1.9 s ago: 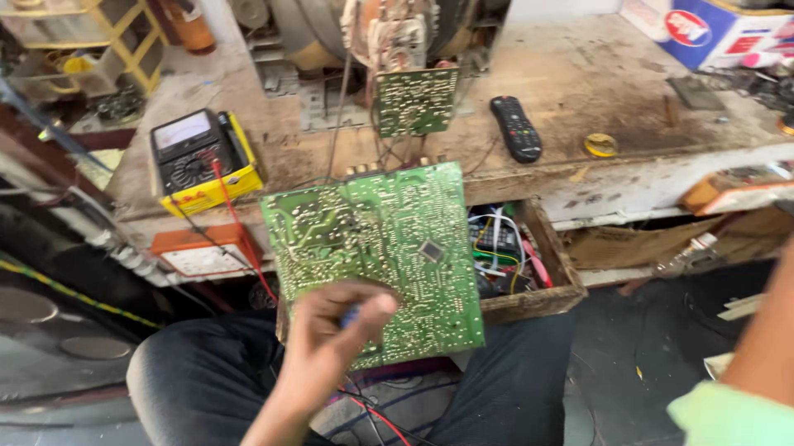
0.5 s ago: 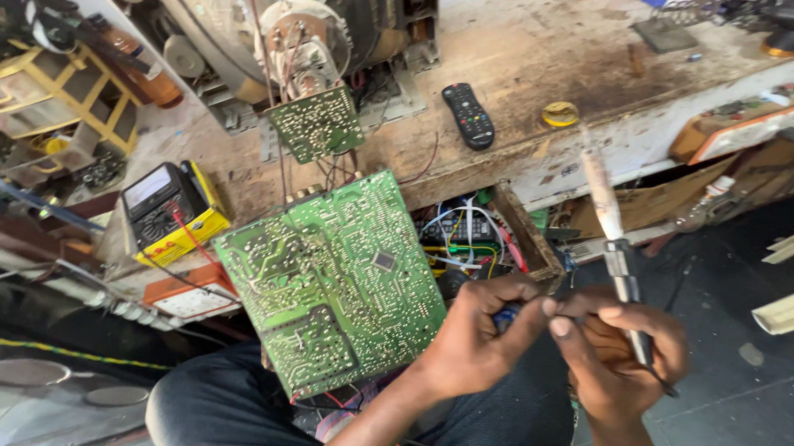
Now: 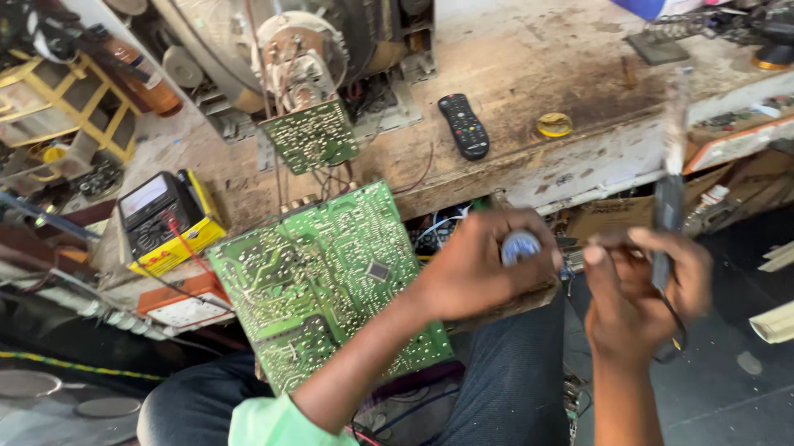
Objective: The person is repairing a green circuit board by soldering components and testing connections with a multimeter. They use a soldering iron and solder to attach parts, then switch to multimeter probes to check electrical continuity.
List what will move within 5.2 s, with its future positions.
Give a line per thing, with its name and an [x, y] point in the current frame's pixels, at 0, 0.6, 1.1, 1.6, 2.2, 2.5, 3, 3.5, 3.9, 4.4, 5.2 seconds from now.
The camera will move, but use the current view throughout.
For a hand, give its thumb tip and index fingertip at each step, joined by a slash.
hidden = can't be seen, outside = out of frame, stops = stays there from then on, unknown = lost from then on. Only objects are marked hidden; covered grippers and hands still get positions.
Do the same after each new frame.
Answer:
soldering iron with black handle: [670, 198] [643, 156] [624, 152] [615, 150] [648, 174] [624, 192] [520, 286] [467, 318] [458, 317] [441, 312] [430, 307]
small blue solder wire spool: [521, 249] hidden hidden hidden hidden [367, 241] [280, 335] [297, 335] [292, 326] [311, 313] [315, 306]
left hand: [552, 265]/[547, 256] [543, 117]/[530, 110] [539, 120]/[526, 116] [540, 123]/[526, 119] [565, 120]/[550, 114] [394, 239]/[395, 242] [293, 311]/[297, 312] [304, 311]/[309, 313] [300, 304]/[305, 307] [319, 291]/[323, 299] [322, 287]/[325, 298]
right hand: [596, 250]/[643, 245] [651, 170]/[664, 148] [634, 161]/[640, 151] [625, 160]/[630, 148] [673, 189]/[662, 193] [659, 253]/[651, 251] [536, 310]/[548, 293] [476, 331]/[497, 316] [465, 331]/[488, 315] [453, 321]/[470, 307] [433, 312]/[449, 299]

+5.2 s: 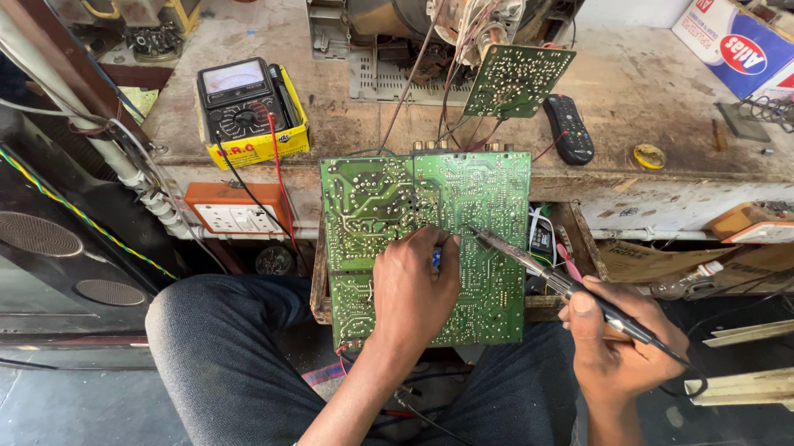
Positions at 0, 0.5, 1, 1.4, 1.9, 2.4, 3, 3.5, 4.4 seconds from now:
soldering iron with black handle: [571, 289] [576, 266] [574, 240] [549, 242] [554, 238] [544, 251] [547, 247] [548, 242] [553, 245]
right hand: [583, 293]/[592, 285] [590, 272]/[598, 264] [574, 248]/[587, 230] [554, 249]/[571, 222] [556, 251]/[573, 220] [554, 268]/[567, 234] [552, 263]/[569, 228] [551, 257]/[568, 220] [558, 257]/[577, 225]

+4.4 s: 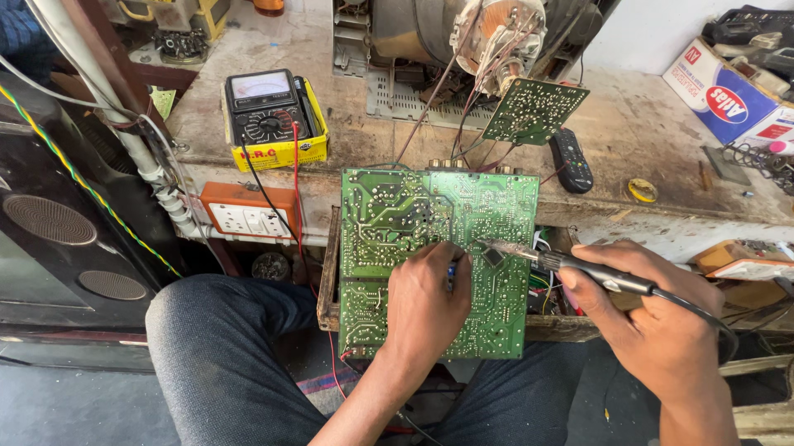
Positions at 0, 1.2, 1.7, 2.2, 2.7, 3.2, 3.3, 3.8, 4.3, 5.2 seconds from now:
soldering iron with black handle: [564, 263] [578, 274] [592, 281] [606, 289] [620, 296] [584, 296] [577, 295] [571, 291] [569, 275] [641, 261]
small blue solder wire spool: [452, 271] [397, 288] outside outside [422, 293] [446, 277] [443, 278] [442, 277] [440, 276] [297, 244]
left hand: [465, 256]/[460, 262] [427, 268]/[418, 268] outside outside [436, 274]/[433, 274] [462, 259]/[458, 261] [461, 258]/[457, 261] [458, 260]/[454, 263] [456, 258]/[453, 263] [304, 219]/[308, 226]
right hand: [568, 274]/[588, 245] [566, 281]/[575, 255] unknown

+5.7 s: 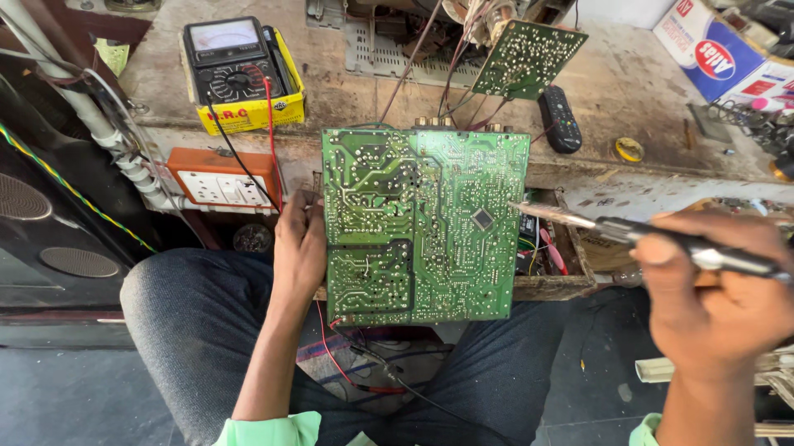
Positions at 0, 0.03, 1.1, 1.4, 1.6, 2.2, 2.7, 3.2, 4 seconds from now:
large green circuit board: [422, 225] [424, 227] [459, 235] [463, 235] [469, 235] [477, 238] [485, 240] [479, 242] [485, 245]
soldering iron with black handle: [633, 232] [623, 234] [562, 247] [560, 244] [557, 244] [553, 241] [537, 246] [596, 252] [558, 243]
left hand: [315, 205]/[318, 206] [317, 205]/[319, 205] [362, 216]/[374, 220] [368, 215]/[375, 222] [372, 213]/[382, 224] [381, 208]/[387, 227] [391, 207]/[403, 218] [387, 211]/[397, 228] [398, 209]/[408, 226]
right hand: [652, 250]/[671, 239] [642, 249]/[664, 238] [558, 250]/[584, 238] [557, 245]/[583, 233] [553, 245]/[580, 232] [548, 244]/[577, 235] [528, 243]/[551, 241] [584, 247]/[616, 242] [555, 244]/[585, 236]

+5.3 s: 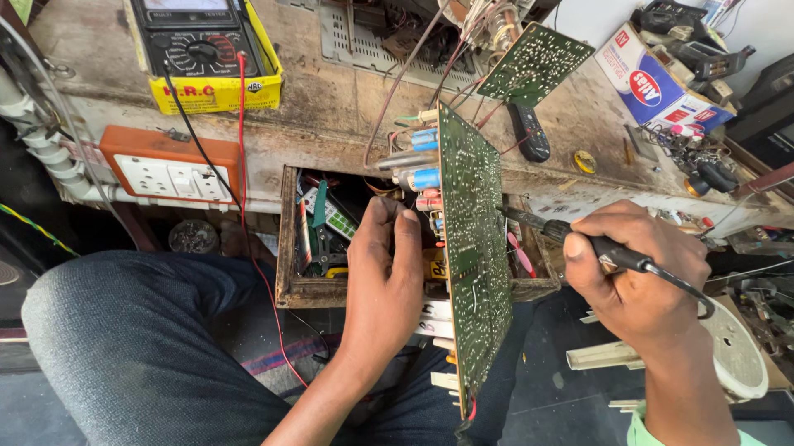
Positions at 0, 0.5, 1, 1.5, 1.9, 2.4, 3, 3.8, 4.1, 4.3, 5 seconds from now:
large green circuit board: [473, 253] [473, 249] [479, 246] [436, 241] [419, 243] [403, 241] [401, 250] [530, 284] [540, 286] [546, 288] [543, 305]
soldering iron with black handle: [571, 234] [563, 230] [552, 215] [682, 221] [635, 287] [586, 302] [556, 305] [637, 292] [641, 288] [644, 280] [627, 266]
small blue solder wire spool: hidden hidden hidden hidden hidden hidden hidden [457, 290] [470, 287] [482, 286] [483, 306]
left hand: [409, 208]/[416, 226] [412, 205]/[418, 225] [423, 207]/[426, 223] [361, 197]/[371, 212] [348, 214]/[350, 193] [337, 214]/[332, 187] [322, 226]/[311, 201] [478, 246]/[476, 257] [489, 247]/[491, 256] [503, 247]/[503, 253] [491, 274]/[493, 271]
right hand: [566, 233]/[592, 225] [559, 230]/[585, 220] [535, 217]/[554, 207] [655, 230]/[683, 222] [675, 296]/[658, 293] [607, 316]/[610, 304] [552, 320]/[581, 304] [634, 304]/[669, 288] [636, 298]/[673, 282] [636, 288]/[674, 272] [620, 265]/[645, 264]

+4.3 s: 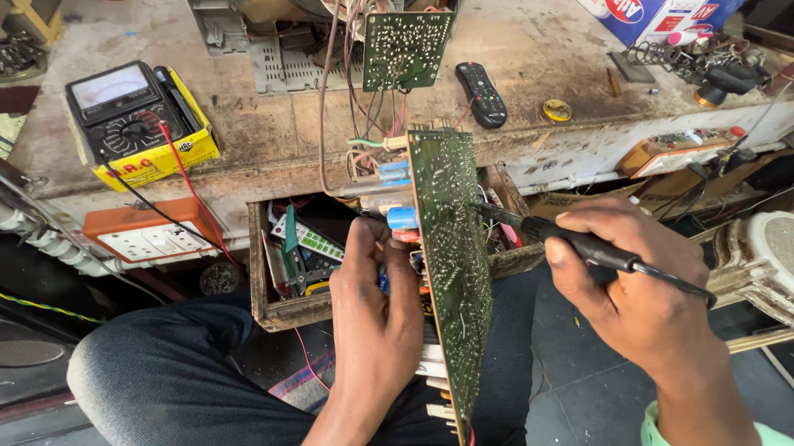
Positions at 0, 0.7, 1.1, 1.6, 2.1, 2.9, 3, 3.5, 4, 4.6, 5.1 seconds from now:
large green circuit board: [450, 266] [459, 282] [393, 262] [373, 253] [368, 248] [367, 249] [368, 247] [371, 247] [369, 246] [344, 247] [378, 265]
soldering iron with black handle: [552, 233] [565, 215] [616, 245] [527, 288] [522, 283] [538, 226] [536, 223] [531, 225] [546, 225] [782, 95] [718, 57]
small blue solder wire spool: [383, 280] [396, 297] hidden hidden hidden hidden hidden hidden hidden hidden hidden
left hand: [394, 238]/[402, 243] [398, 265]/[401, 261] [334, 258]/[332, 227] [301, 267]/[288, 238] [297, 264]/[292, 246] [296, 263]/[293, 247] [296, 264]/[292, 248] [297, 263]/[292, 246] [298, 261]/[293, 243] [285, 211]/[290, 202] [298, 222]/[304, 210]
right hand: [547, 243]/[580, 218] [560, 215]/[581, 209] [629, 262]/[659, 247] [546, 302]/[566, 284] [526, 301]/[549, 276] [579, 219]/[555, 231] [575, 218]/[552, 230] [568, 218]/[547, 224] [593, 217]/[567, 230] outside/[784, 101] [726, 47]/[719, 65]

